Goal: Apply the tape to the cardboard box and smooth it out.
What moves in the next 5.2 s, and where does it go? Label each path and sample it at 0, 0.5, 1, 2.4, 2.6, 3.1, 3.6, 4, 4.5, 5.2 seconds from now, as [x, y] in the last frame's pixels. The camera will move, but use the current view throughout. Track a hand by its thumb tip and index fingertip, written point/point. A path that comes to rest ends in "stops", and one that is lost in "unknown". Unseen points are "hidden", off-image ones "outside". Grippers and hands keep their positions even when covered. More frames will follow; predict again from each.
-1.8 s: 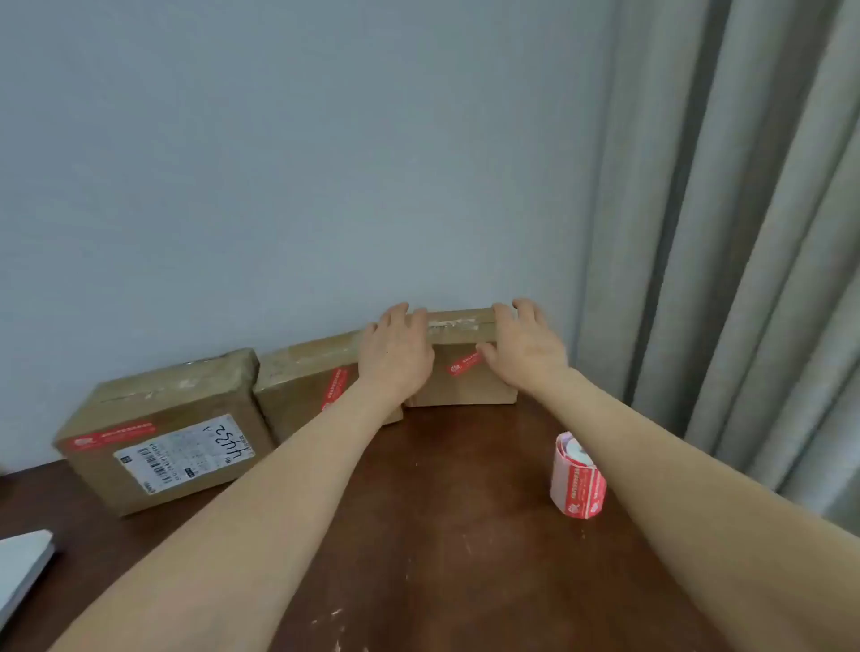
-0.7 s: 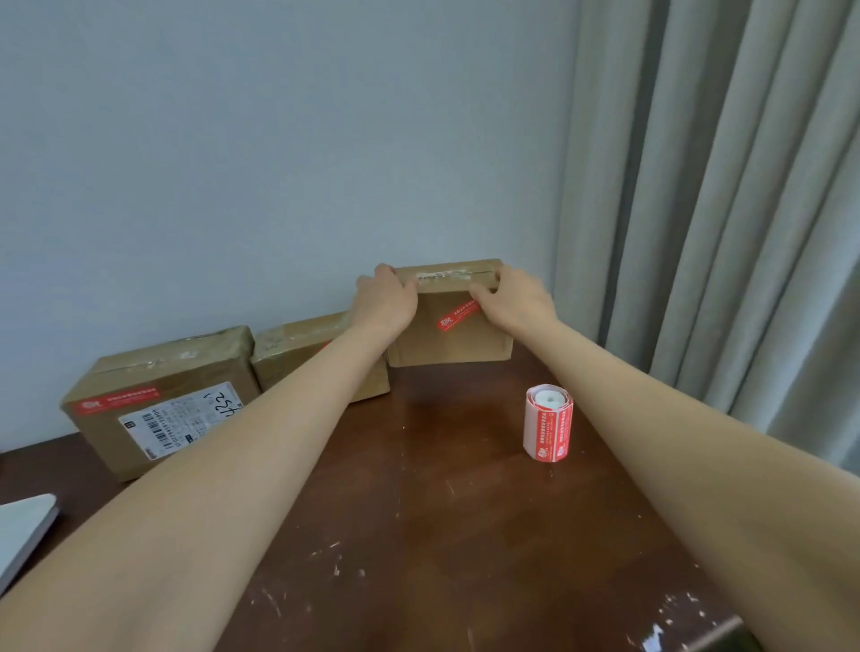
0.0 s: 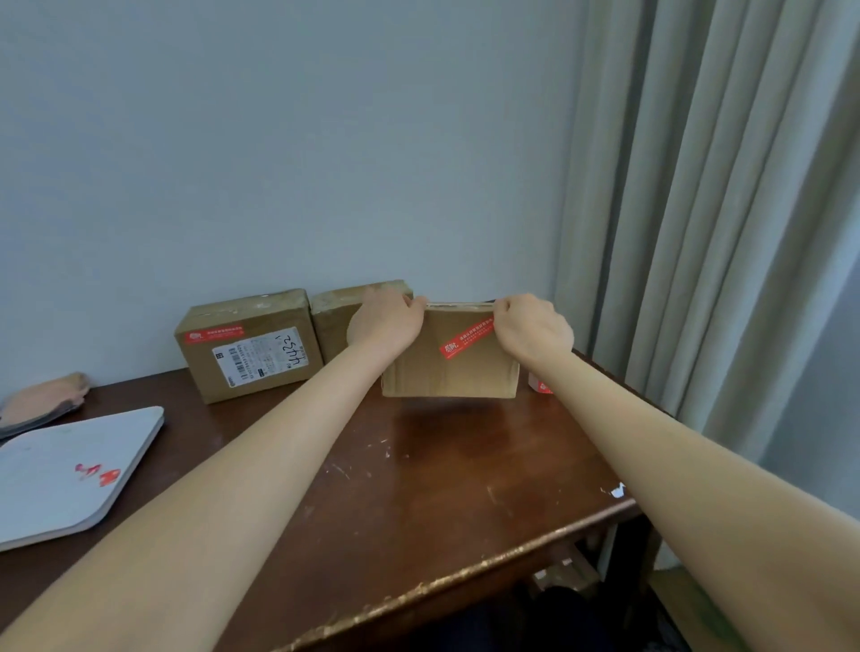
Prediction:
small brown cardboard box: [450, 351] [446, 374] [436, 364] stops
red tape strip: [466, 339] [461, 357] [446, 347] stops
left hand: [418, 294]/[408, 307] [409, 327]/[409, 322] [393, 322]/[396, 311] [413, 328]/[415, 311] [416, 331]/[415, 311] [422, 341]/[415, 313] [432, 351]/[414, 313] stops
right hand: [508, 300]/[508, 327] [505, 324]/[501, 311] [484, 318]/[479, 310] [465, 322]/[467, 313] [466, 321]/[466, 318] [467, 315]/[471, 317] [470, 317]/[472, 320] [466, 322]/[472, 307] [471, 320]/[475, 322] [471, 318]/[473, 323]

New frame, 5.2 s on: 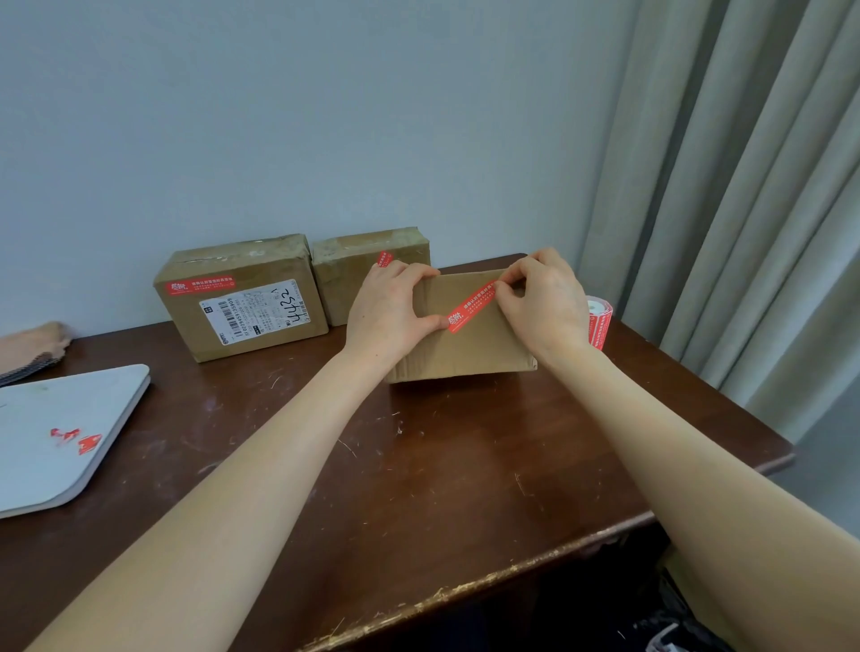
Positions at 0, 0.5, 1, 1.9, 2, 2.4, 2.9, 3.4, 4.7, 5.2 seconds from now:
red tape strip: [472, 308] [471, 308] [473, 308] [472, 311] [471, 311] [471, 314] [471, 315] [484, 302] [460, 281] [462, 294]
left hand: [453, 315]/[435, 268] [453, 315]/[435, 268] [452, 317]/[434, 270] [452, 318]/[434, 271] [452, 318]/[434, 272] [452, 318]/[434, 272] [450, 320]/[435, 273] [447, 327]/[438, 287] [439, 274]/[436, 275] [442, 288]/[432, 275]
right hand: [502, 276]/[504, 282] [504, 281]/[504, 286] [504, 280]/[499, 282] [499, 288]/[499, 295] [499, 289]/[499, 296] [495, 293]/[501, 299] [491, 296]/[501, 304] [510, 277]/[512, 288] [483, 271]/[500, 283] [484, 284]/[497, 297]

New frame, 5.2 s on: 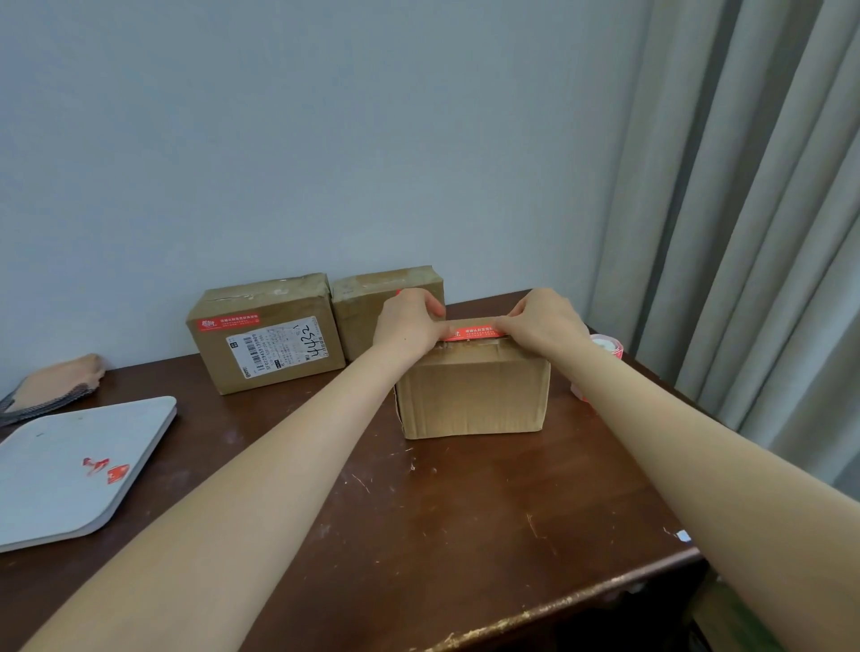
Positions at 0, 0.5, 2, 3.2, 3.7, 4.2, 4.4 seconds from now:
left hand: [455, 326]/[446, 314] [452, 331]/[446, 319] [432, 321]/[442, 304] [454, 373]/[438, 336] [460, 378]/[441, 321] [456, 378]/[444, 330] [451, 378]/[437, 336]
right hand: [496, 323]/[509, 335] [500, 328]/[510, 337] [504, 313]/[500, 293] [480, 374]/[504, 335] [474, 380]/[495, 316] [474, 378]/[489, 324] [478, 375]/[499, 341]

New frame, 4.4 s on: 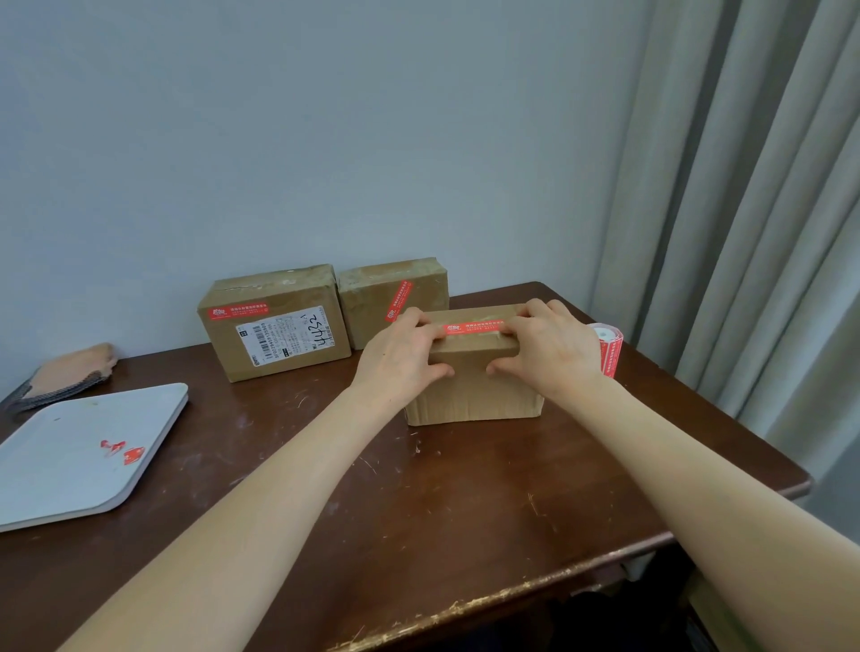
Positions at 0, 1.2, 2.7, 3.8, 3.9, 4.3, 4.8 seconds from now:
small brown cardboard box: [473, 367] [473, 367] [473, 367] [450, 329] [443, 331] [466, 328] [495, 316]
red tape strip: [473, 327] [478, 325] [479, 324] [447, 280] [439, 286] [470, 278] hidden
left hand: [455, 364]/[441, 324] [467, 363]/[449, 314] [455, 363]/[455, 314] [387, 330]/[390, 314] [383, 341]/[386, 322] [407, 325]/[396, 303] [459, 322]/[447, 287]
right hand: [481, 361]/[502, 328] [484, 363]/[502, 315] [493, 361]/[500, 316] [504, 334]/[514, 304] [495, 338]/[506, 307] [521, 322]/[539, 295] [546, 337]/[539, 326]

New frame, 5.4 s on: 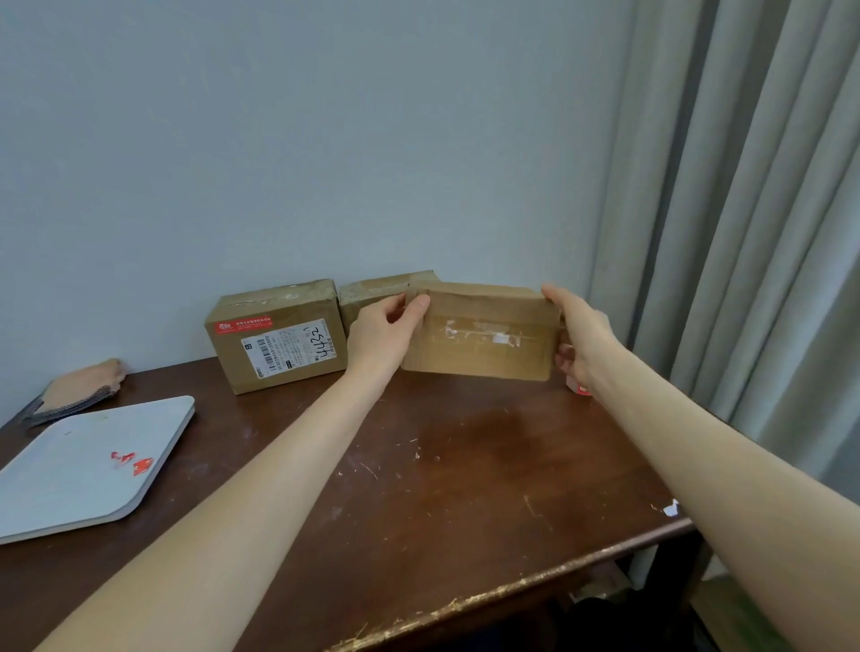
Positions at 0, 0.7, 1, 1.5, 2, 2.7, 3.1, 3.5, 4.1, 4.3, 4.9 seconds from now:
small brown cardboard box: [481, 332] [484, 340] [480, 347] [478, 371] [480, 370] [484, 368] [486, 359] stops
red tape strip: hidden [474, 364] [472, 346] [466, 367] [477, 359] [474, 355] [476, 333] [476, 319] stops
left hand: [426, 293]/[414, 298] [419, 291]/[416, 326] [424, 305]/[414, 303] [422, 323]/[410, 314] [453, 355]/[433, 327] [436, 354]/[435, 340] [434, 331]/[440, 322] [437, 316]/[442, 312] [444, 312]/[444, 312] [445, 313]/[445, 314] [445, 316]/[444, 323]
right hand: [538, 286]/[544, 307] [527, 289]/[535, 321] [537, 293]/[541, 319] [535, 320]/[536, 303] [490, 373]/[506, 328] [499, 359]/[506, 326] [503, 330]/[503, 314] [505, 314]/[506, 307] stops

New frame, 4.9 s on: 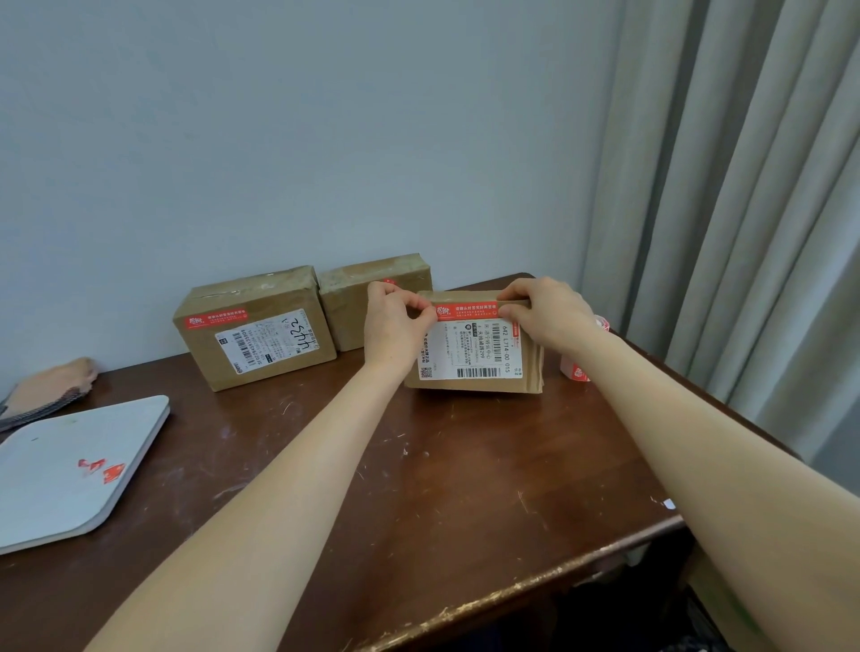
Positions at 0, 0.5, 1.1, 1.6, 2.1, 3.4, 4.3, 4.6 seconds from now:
small brown cardboard box: [476, 343] [475, 343] [476, 342] [476, 342] [477, 342] [486, 363] stops
red tape strip: [466, 311] [468, 315] [469, 331] [469, 333] [469, 335] [468, 287] [494, 307] [499, 318]
left hand: [431, 303]/[430, 311] [430, 305]/[430, 312] [433, 327]/[435, 335] [434, 329]/[436, 336] [434, 331]/[436, 337] [443, 274]/[440, 286] [471, 301]/[468, 304] [471, 308]/[473, 312]
right hand: [498, 302]/[496, 294] [501, 306]/[496, 296] [505, 322]/[499, 309] [506, 321]/[499, 309] [507, 321]/[499, 309] [490, 289]/[501, 292] [508, 296]/[530, 303] [516, 307]/[543, 309]

